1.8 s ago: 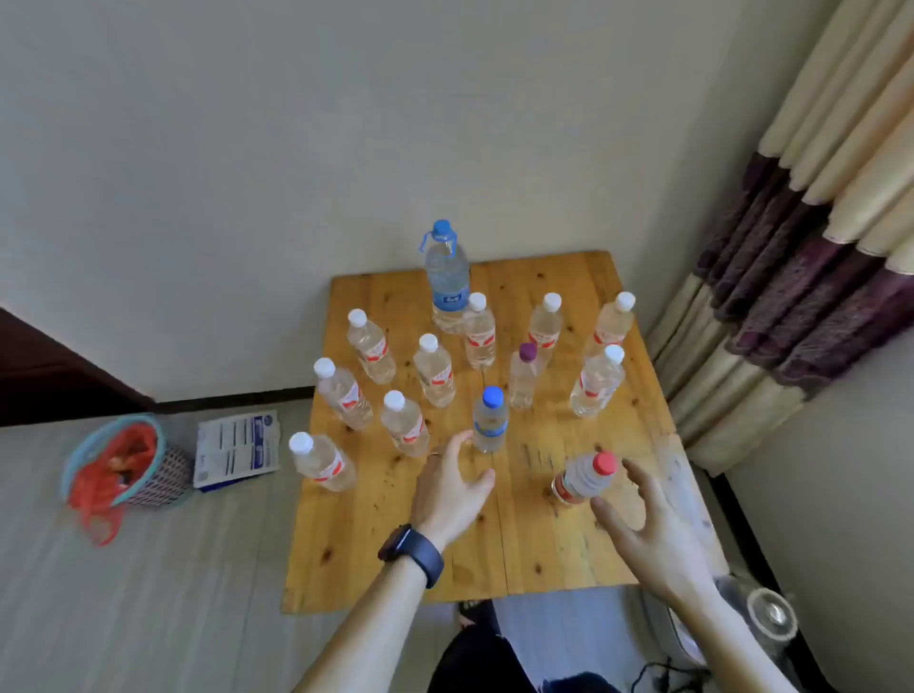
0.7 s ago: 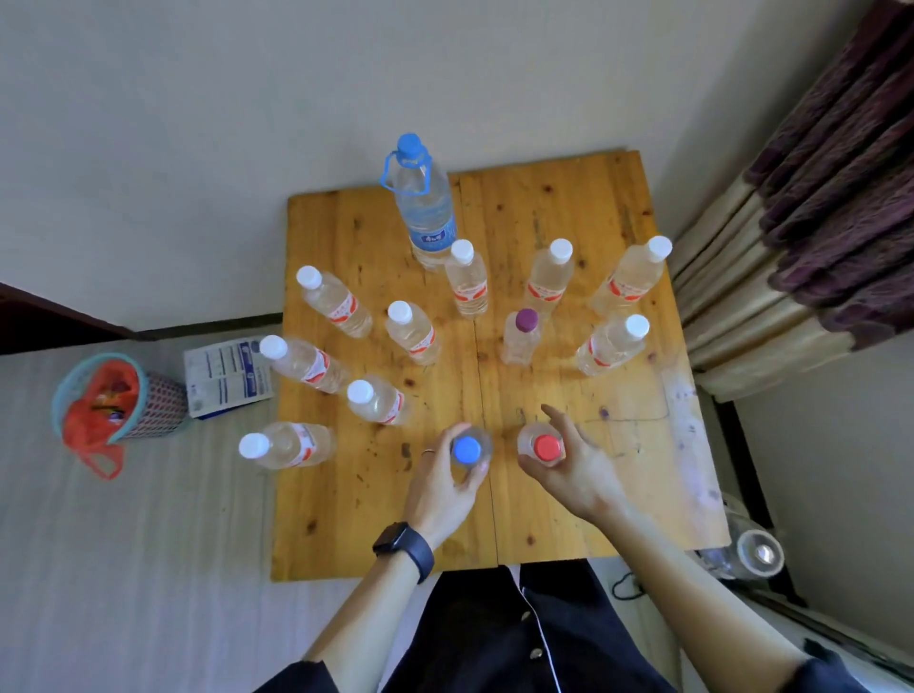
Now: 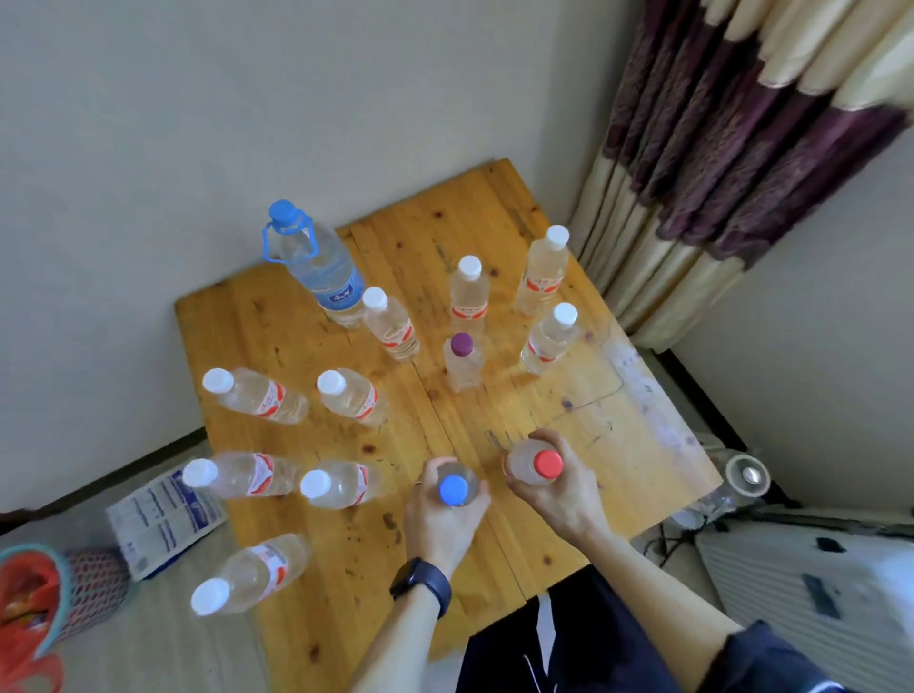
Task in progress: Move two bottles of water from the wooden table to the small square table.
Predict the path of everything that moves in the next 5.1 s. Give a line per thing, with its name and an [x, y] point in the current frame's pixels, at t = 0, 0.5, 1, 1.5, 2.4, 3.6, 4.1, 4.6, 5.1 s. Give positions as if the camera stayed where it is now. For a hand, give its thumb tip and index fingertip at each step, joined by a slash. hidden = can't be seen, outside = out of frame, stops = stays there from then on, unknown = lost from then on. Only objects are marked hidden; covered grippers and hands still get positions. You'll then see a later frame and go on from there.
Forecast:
small blue-capped water bottle: [456, 484] [748, 637] outside hidden hidden hidden hidden hidden hidden
red-capped water bottle: [531, 463] outside outside hidden hidden hidden hidden hidden hidden
left hand: [491, 484]/[461, 467] [757, 676]/[750, 624] outside unknown
right hand: [509, 482]/[531, 438] outside outside unknown

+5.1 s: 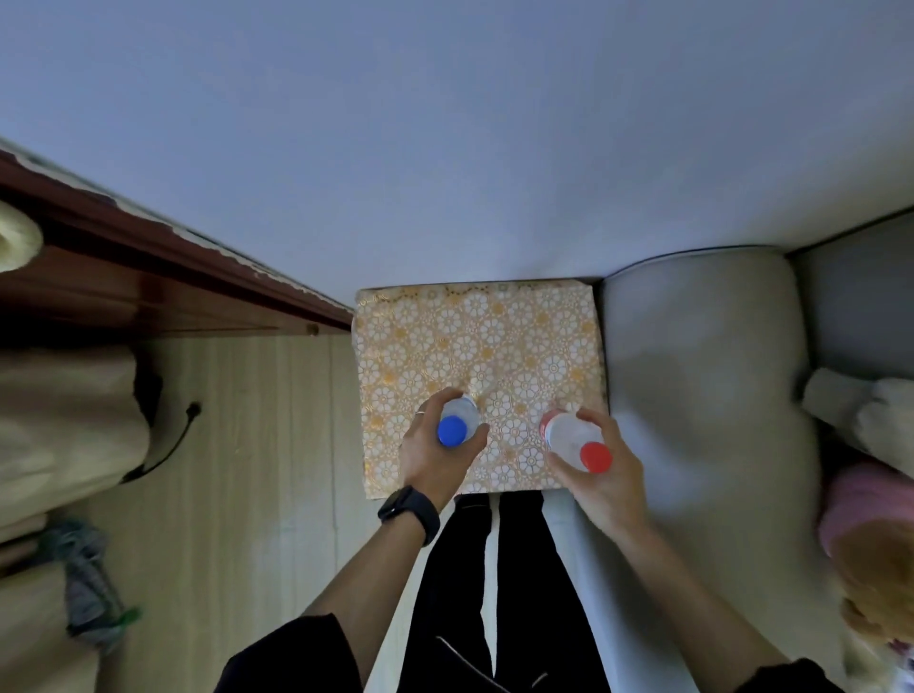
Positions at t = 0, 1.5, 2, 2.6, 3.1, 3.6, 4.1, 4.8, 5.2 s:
small blue-capped water bottle: [458, 421] [548, 271] [552, 276] [539, 286] [535, 284] [543, 280] [543, 280] hidden hidden
red-capped water bottle: [573, 440] [597, 269] [609, 263] [609, 263] [609, 263] [609, 263] [609, 263] hidden hidden
left hand: [488, 425]/[462, 390] [562, 294]/[528, 262] [526, 360]/[492, 313] [500, 353]/[475, 304] [464, 211]/[335, 216] [426, 236]/[344, 215] [249, 503]/[189, 429] unknown
right hand: [545, 458]/[576, 413] [571, 288]/[597, 257] [599, 358]/[634, 307] [527, 285]/[557, 258] [547, 281]/[562, 254] [567, 298]/[577, 253] [408, 500]/[394, 451] unknown

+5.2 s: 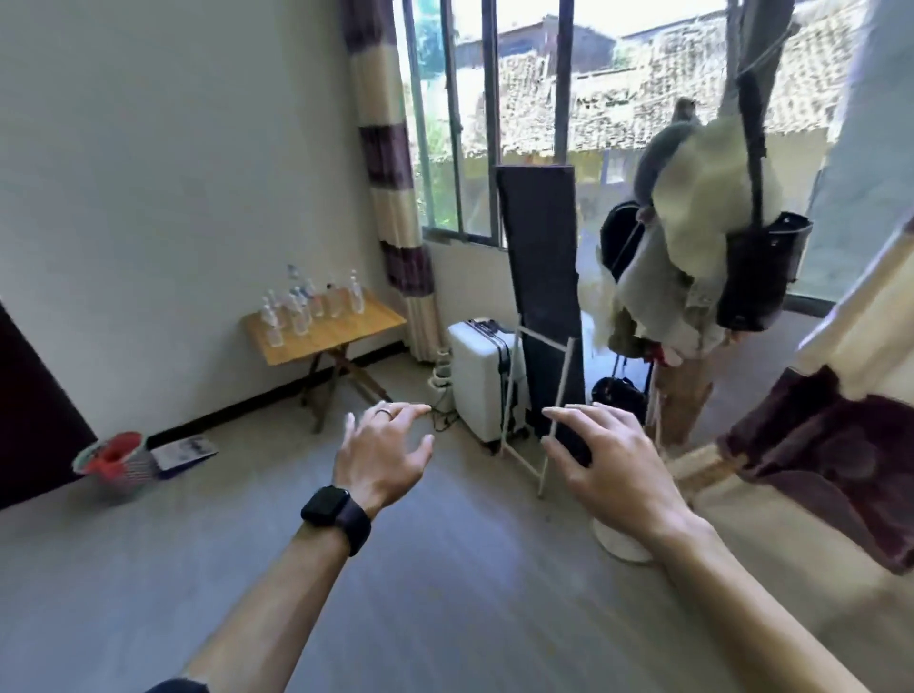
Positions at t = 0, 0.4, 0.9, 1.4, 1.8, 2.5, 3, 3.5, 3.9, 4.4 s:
left hand: [430, 436]/[427, 409] [376, 346]/[371, 335] [298, 315]/[293, 306] [296, 289]/[296, 283] [298, 279]/[296, 275] [275, 294]/[273, 294] [273, 300]/[265, 300] [276, 303]/[264, 306] [271, 304]/[270, 305] [282, 306]/[279, 305]
right hand: [545, 442]/[546, 409] [458, 322]/[455, 304] [378, 285]/[375, 274] [355, 263]/[353, 256] [346, 255]/[344, 252] [316, 276]/[315, 276] [302, 286]/[303, 285] [290, 298]/[289, 296] [292, 299]/[295, 298] [289, 308]/[294, 306]

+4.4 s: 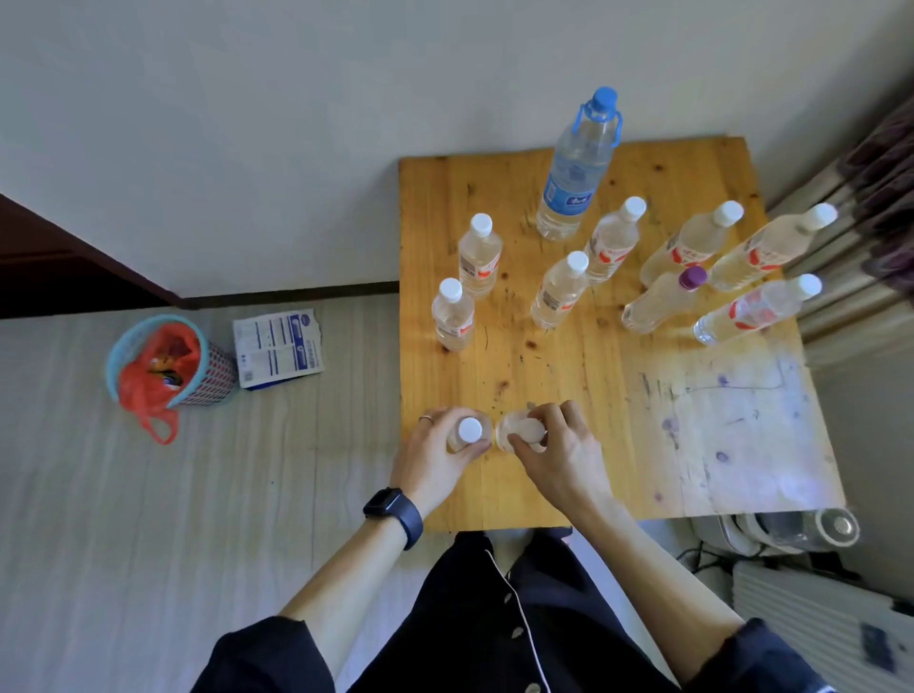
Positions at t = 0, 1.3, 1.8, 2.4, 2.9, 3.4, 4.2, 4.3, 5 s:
white-capped water bottle with red label: [468, 433] [524, 455] outside outside hidden hidden hidden hidden hidden
white-capped water bottle with red label: [520, 432] [606, 554] outside outside hidden hidden hidden hidden hidden
left hand: [489, 440]/[482, 420] [566, 487]/[560, 469] outside unknown
right hand: [513, 440]/[533, 424] [595, 572]/[625, 543] outside unknown

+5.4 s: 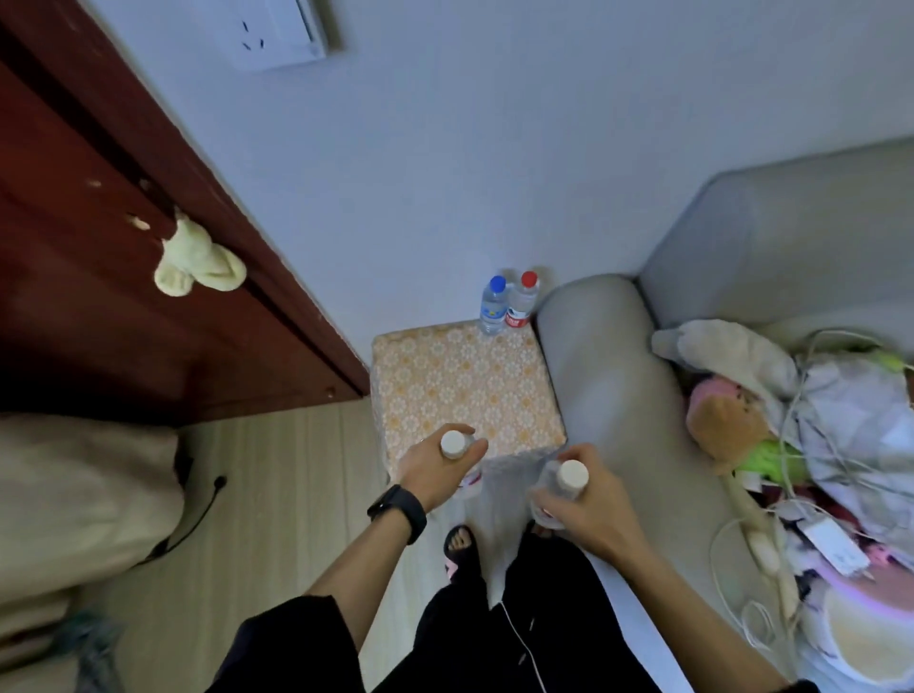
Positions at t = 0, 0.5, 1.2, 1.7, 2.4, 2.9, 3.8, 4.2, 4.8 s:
white-capped water bottle with red label: [461, 460] [495, 391] [493, 381] [505, 353] [503, 319] stops
white-capped water bottle with red label: [558, 489] [556, 376] [544, 364] [536, 340] [527, 307] stops
left hand: [485, 437]/[476, 432] [518, 376]/[506, 372] [517, 382]/[492, 361] [516, 355]/[503, 341] [515, 324]/[501, 309] [516, 321]/[501, 308] [492, 343]/[480, 322] [466, 332]/[454, 309] [221, 579]/[177, 566]
right hand: [535, 497]/[562, 471] [539, 378]/[549, 360] [533, 381]/[543, 349] [538, 345]/[550, 338] [527, 314]/[533, 304] [528, 320]/[533, 305] [540, 344]/[541, 333] [500, 325]/[498, 321] [285, 439]/[268, 431]

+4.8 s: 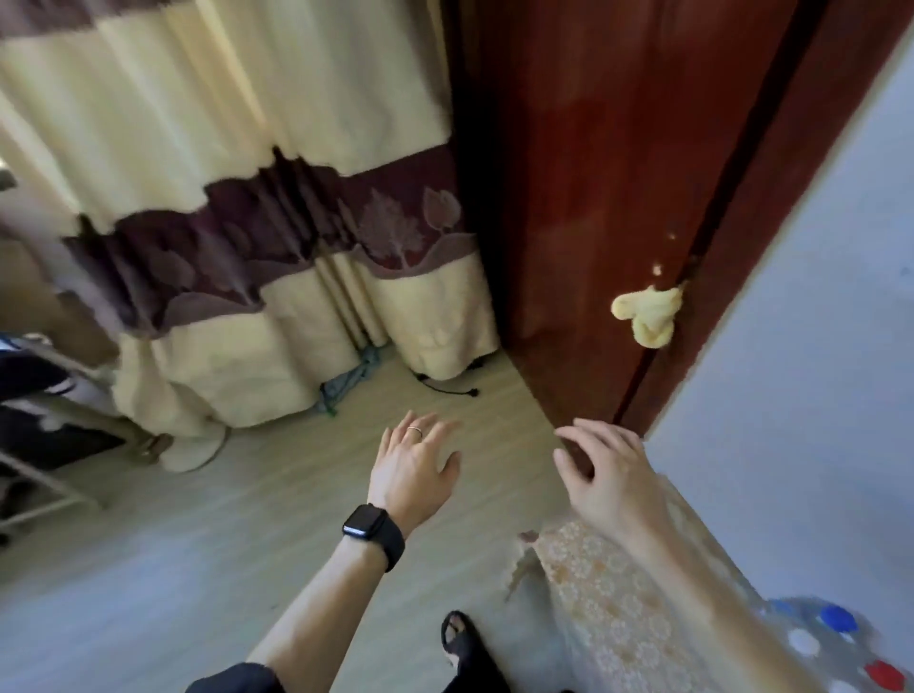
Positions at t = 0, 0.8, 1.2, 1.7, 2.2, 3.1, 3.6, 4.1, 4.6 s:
left hand: [455, 452]/[455, 421] outside outside unknown
right hand: [562, 455]/[561, 438] outside outside outside outside outside outside outside outside

